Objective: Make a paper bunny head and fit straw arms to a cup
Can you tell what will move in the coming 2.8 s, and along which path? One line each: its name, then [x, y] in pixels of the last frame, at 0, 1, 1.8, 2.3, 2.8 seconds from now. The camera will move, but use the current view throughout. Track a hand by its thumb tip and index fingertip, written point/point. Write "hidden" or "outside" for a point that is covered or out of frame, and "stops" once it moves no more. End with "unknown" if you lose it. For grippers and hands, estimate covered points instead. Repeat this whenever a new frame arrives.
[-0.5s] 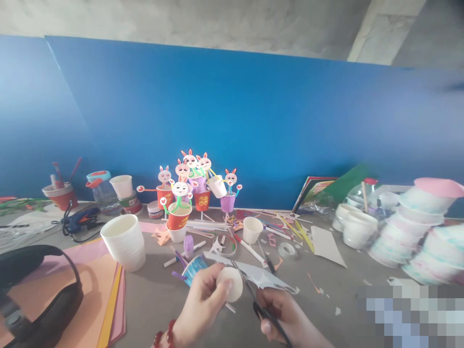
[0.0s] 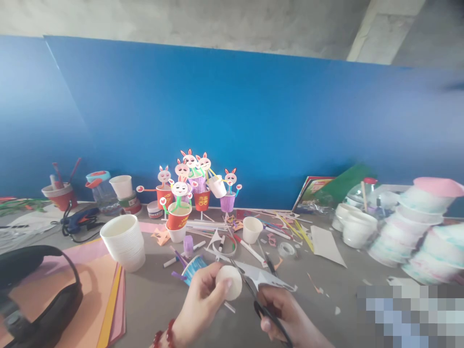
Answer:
black-handled scissors: [257, 301] [259, 297] [272, 272] [255, 296] [261, 302]
white paper circle: [229, 282] [225, 277] [231, 272] stops
white sheet with cut-out holes: [262, 277] [260, 274] [241, 244] [245, 252] [246, 252]
left hand: [236, 273]/[228, 294] [233, 269]/[227, 287] [228, 265]/[236, 285] [229, 268]/[234, 261] [228, 273]/[233, 255]
right hand: [262, 322]/[272, 319] [263, 316]/[268, 317] [261, 267]/[266, 275] [258, 304]/[261, 298] [278, 318]/[271, 309]

